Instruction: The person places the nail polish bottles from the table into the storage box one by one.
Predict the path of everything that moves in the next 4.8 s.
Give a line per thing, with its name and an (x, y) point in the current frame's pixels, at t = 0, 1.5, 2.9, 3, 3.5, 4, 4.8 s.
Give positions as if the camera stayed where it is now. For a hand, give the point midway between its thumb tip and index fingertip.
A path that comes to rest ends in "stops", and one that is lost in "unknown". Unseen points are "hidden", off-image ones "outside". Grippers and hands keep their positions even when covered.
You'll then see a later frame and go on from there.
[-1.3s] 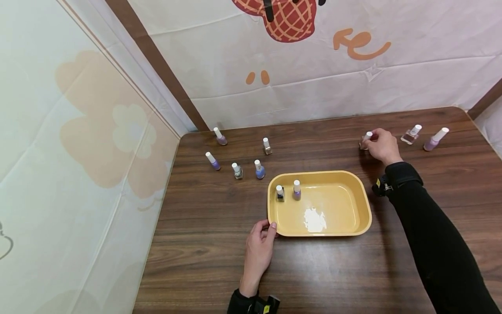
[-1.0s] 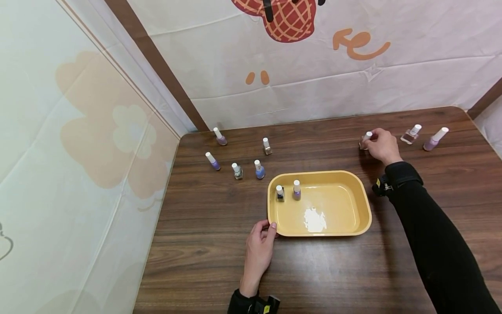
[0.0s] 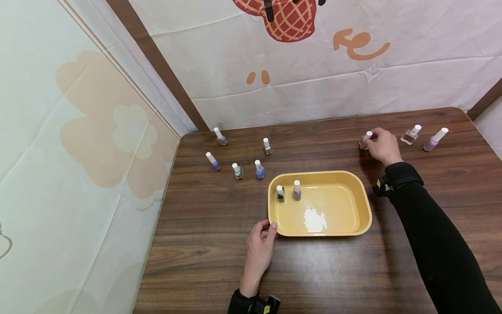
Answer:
pink nail polish bottle: (366, 140) (365, 138) (353, 135) (352, 135) (346, 138) (342, 142) (334, 147)
right hand: (358, 137) (356, 135) (342, 134) (341, 134) (335, 138) (331, 143) (321, 148)

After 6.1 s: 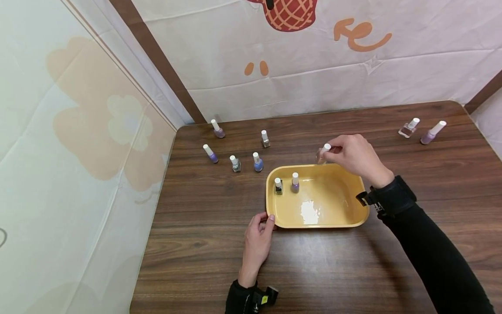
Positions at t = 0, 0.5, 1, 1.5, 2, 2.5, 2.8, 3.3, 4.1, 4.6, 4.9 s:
pink nail polish bottle: (323, 154) (321, 158) (319, 161) (318, 165) (317, 169) (314, 173) (314, 175) (313, 177) stops
right hand: (314, 153) (312, 157) (310, 162) (308, 165) (306, 170) (303, 174) (302, 176) (302, 178) (301, 182) stops

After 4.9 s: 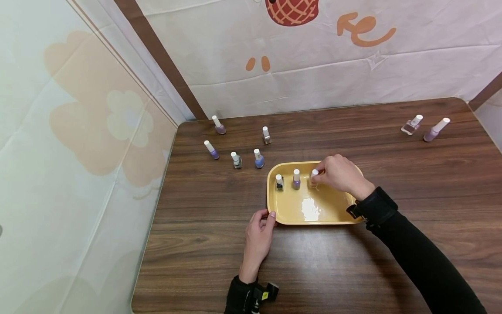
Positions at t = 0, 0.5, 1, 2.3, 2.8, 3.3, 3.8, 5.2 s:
right hand: (304, 181) (303, 181) (302, 182) (301, 181) (302, 179) (305, 176) (311, 170) (399, 126)

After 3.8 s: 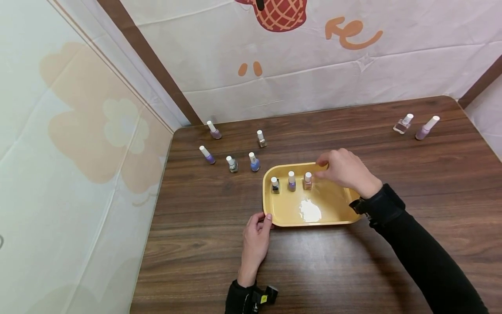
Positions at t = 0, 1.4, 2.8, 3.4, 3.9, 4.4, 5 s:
right hand: (305, 171) (390, 125) (390, 122) (390, 124) (391, 123) (393, 123) (389, 120)

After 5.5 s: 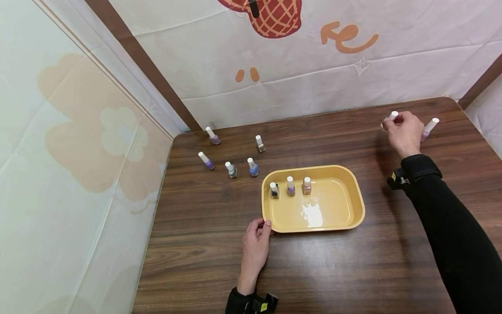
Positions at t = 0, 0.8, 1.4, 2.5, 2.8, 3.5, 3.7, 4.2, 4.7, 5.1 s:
square mauve nail polish bottle: (389, 121) (375, 121) (365, 123) (350, 130) (346, 133) (342, 141) (340, 143) (337, 147) (336, 151) (335, 154)
right hand: (380, 117) (364, 117) (352, 120) (339, 128) (335, 131) (331, 139) (330, 141) (326, 146) (326, 150) (325, 154)

